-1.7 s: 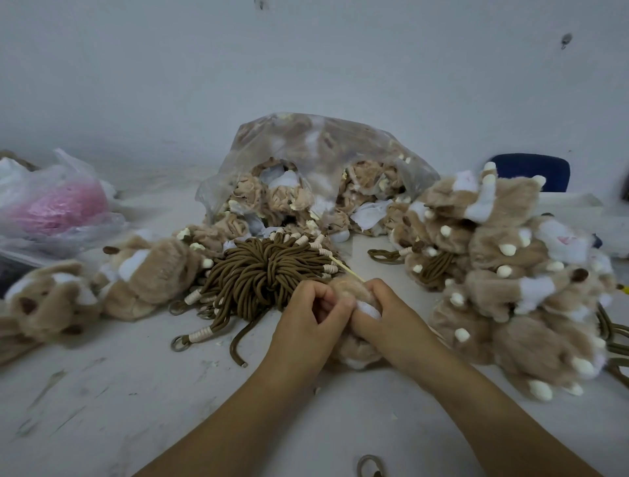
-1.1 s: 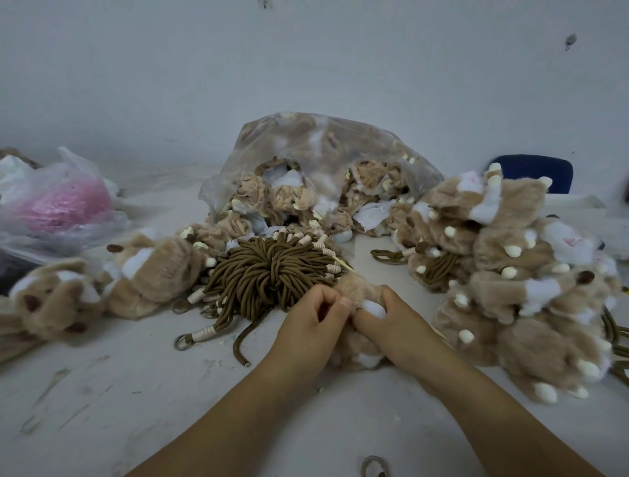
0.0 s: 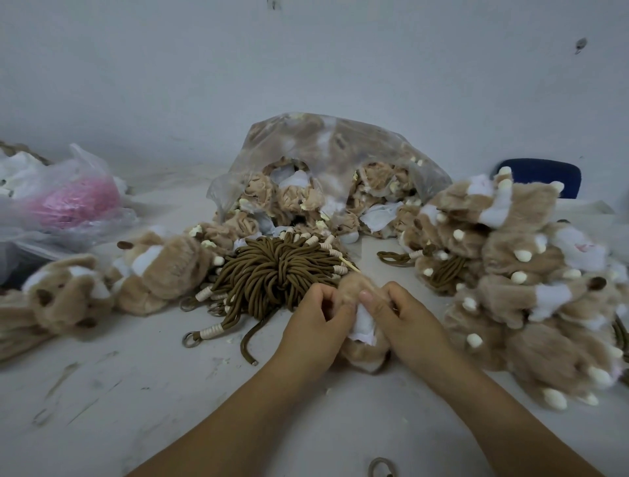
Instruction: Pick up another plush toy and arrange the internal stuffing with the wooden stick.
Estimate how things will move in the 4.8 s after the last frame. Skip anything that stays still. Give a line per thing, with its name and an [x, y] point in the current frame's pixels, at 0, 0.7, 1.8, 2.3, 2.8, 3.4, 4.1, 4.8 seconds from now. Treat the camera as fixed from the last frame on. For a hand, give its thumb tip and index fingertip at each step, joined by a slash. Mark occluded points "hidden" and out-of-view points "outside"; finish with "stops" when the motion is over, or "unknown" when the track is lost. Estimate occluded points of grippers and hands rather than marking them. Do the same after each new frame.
tan and white plush toy: [361, 323] [367, 333] [339, 287] [351, 290] [352, 292] [356, 297] [360, 291] [361, 297]
left hand: [351, 298]/[344, 302] [369, 304]/[354, 290] [317, 286]/[324, 304] [343, 293]/[359, 313] [348, 301]/[353, 319] [341, 301]/[334, 322] [338, 300]/[335, 318] [356, 291]/[354, 276]
right hand: [361, 293]/[385, 316] [369, 284]/[362, 307] [342, 313]/[350, 322] [343, 311]/[353, 308] [359, 304]/[354, 296] [357, 314]/[363, 319] [343, 311]/[360, 326] [364, 290]/[373, 307]

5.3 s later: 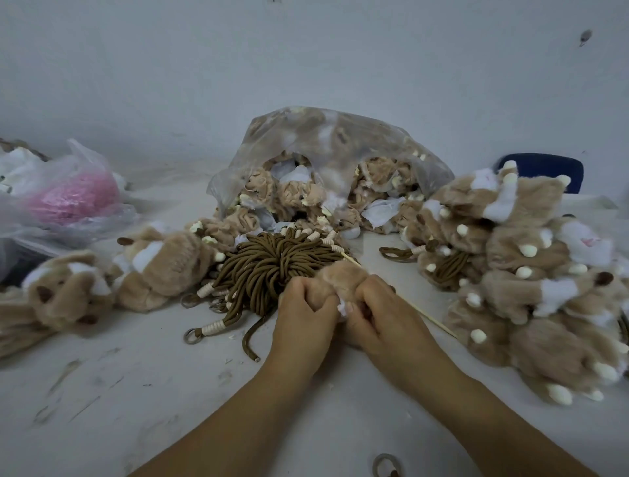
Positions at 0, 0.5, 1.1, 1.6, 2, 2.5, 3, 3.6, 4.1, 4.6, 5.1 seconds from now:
tan and white plush toy: [344, 291] [355, 302] [366, 296] [363, 304] [373, 303] [362, 311] [358, 314] [365, 312] [331, 282] [337, 277] [316, 254]
thin wooden stick: [415, 309] [415, 309] [415, 309] [415, 309] [415, 309] [415, 309] [415, 309] [415, 309] [415, 309] [393, 299] [356, 266]
left hand: [336, 298]/[323, 290] [344, 289]/[345, 280] [360, 297]/[364, 307] [350, 290]/[339, 305] [369, 296]/[365, 312] [345, 280]/[332, 303] [332, 275]/[325, 300] [329, 269]/[328, 286] [310, 258]/[361, 271] [304, 271]/[345, 274] [298, 258]/[315, 250]
right hand: [340, 302]/[358, 316] [347, 293]/[359, 303] [367, 302]/[382, 316] [357, 292]/[361, 295] [364, 294]/[364, 293] [372, 277]/[372, 304] [384, 267]/[378, 297] [404, 261]/[384, 283] [335, 306]/[347, 324] [394, 306]/[400, 303] [385, 283]/[402, 313]

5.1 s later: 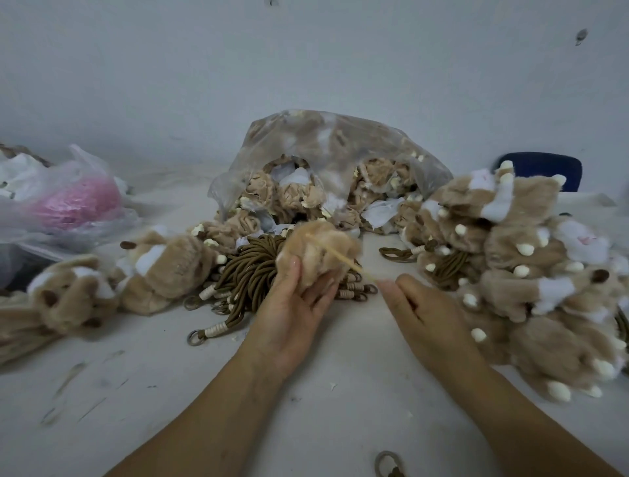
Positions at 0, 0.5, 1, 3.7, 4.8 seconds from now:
tan and white plush toy: [316, 256] [320, 255] [332, 286] [352, 330] [359, 296]
thin wooden stick: [356, 267] [360, 279] [365, 293] hidden hidden
left hand: [299, 259]/[315, 252] [300, 258]/[319, 252] [357, 278]/[320, 227] [341, 277]/[361, 290] [357, 291]/[359, 282]
right hand: [385, 283]/[402, 312] [378, 291]/[410, 314] [375, 298]/[409, 322] [368, 316]/[373, 329] [377, 306]/[392, 329]

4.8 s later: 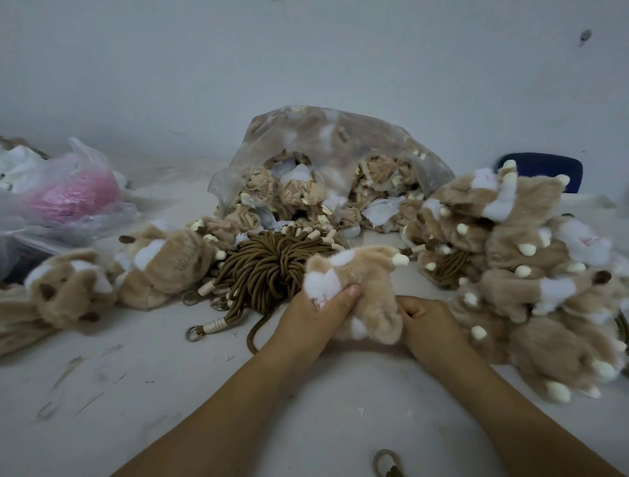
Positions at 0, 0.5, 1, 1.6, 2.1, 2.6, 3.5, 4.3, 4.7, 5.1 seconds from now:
tan and white plush toy: [360, 293] [341, 278] [329, 278] [330, 289] [349, 294] [341, 296] [336, 298] [347, 311] [339, 309] [353, 320]
thin wooden stick: hidden [386, 278] [372, 291] [367, 294] hidden hidden hidden hidden hidden hidden
left hand: [357, 288]/[359, 280] [306, 258]/[335, 268] [291, 254]/[309, 258] [297, 260]/[311, 252] [346, 272]/[330, 267] [326, 262]/[329, 277] [311, 256]/[334, 273] [336, 270]/[361, 278] [314, 263]/[342, 277] [332, 274]/[356, 294]
right hand: [377, 304]/[392, 327] [392, 283]/[422, 318] [383, 296]/[424, 319] [379, 299]/[419, 319] [383, 297]/[419, 323] [379, 303]/[424, 321] [374, 301]/[416, 320] [357, 308]/[381, 340] [372, 305]/[414, 326] [360, 317]/[373, 342]

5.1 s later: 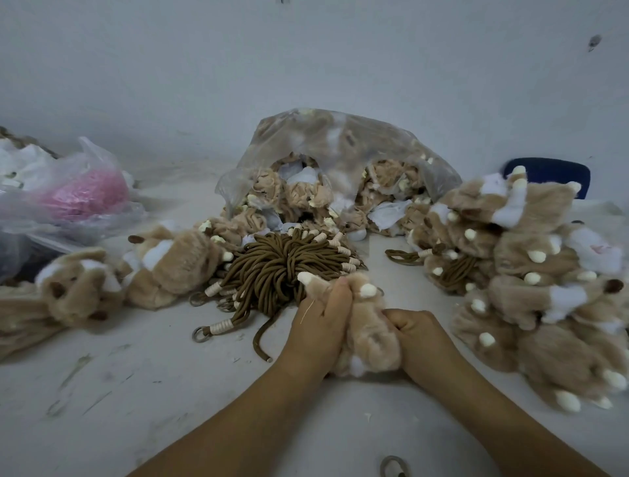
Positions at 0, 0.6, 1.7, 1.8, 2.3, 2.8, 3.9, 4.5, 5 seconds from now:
tan and white plush toy: [361, 325] [359, 332] [342, 277] [346, 267] [354, 268] [355, 261] [340, 273] [347, 296] [354, 316]
thin wooden stick: hidden hidden [369, 279] [372, 278] hidden hidden [375, 299] [361, 297] hidden
left hand: [340, 277]/[364, 298] [345, 279]/[365, 301] [326, 262]/[325, 271] [347, 276]/[336, 276] [316, 281]/[337, 249] [336, 288]/[340, 273] [329, 266]/[318, 271] [319, 260]/[334, 277] [351, 277]/[342, 278]
right hand: [367, 322]/[379, 347] [368, 314]/[398, 346] [379, 288]/[417, 324] [382, 288]/[417, 325] [386, 299]/[425, 328] [386, 296]/[431, 322] [382, 301]/[423, 332] [377, 305]/[409, 335] [377, 316]/[424, 330]

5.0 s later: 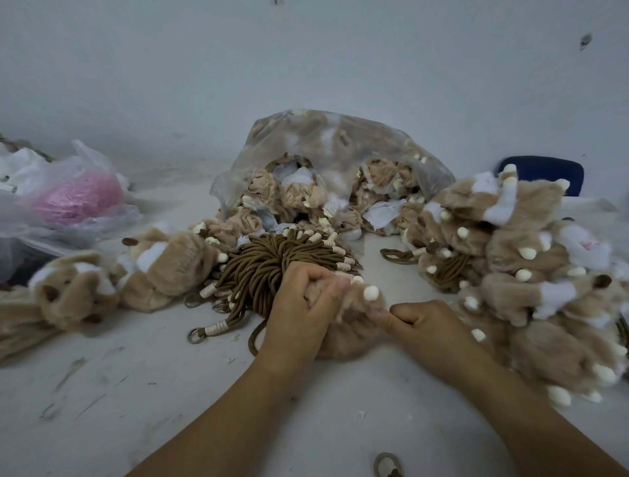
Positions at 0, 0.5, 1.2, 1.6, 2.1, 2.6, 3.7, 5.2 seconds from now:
tan and white plush toy: [348, 315] [343, 311] [352, 315] [351, 316] [345, 309] [347, 308] [358, 310] [329, 276]
left hand: [344, 276]/[335, 277] [333, 266]/[345, 284] [336, 272]/[345, 295] [327, 267]/[339, 292] [309, 270]/[339, 267] [311, 267]/[335, 256] [338, 277]/[353, 286] [316, 269]/[312, 264]
right hand: [371, 315]/[417, 328] [372, 301]/[405, 330] [365, 305]/[382, 338] [370, 314]/[388, 332] [365, 308]/[399, 336] [367, 301]/[388, 334] [376, 300]/[387, 328] [378, 300]/[424, 327]

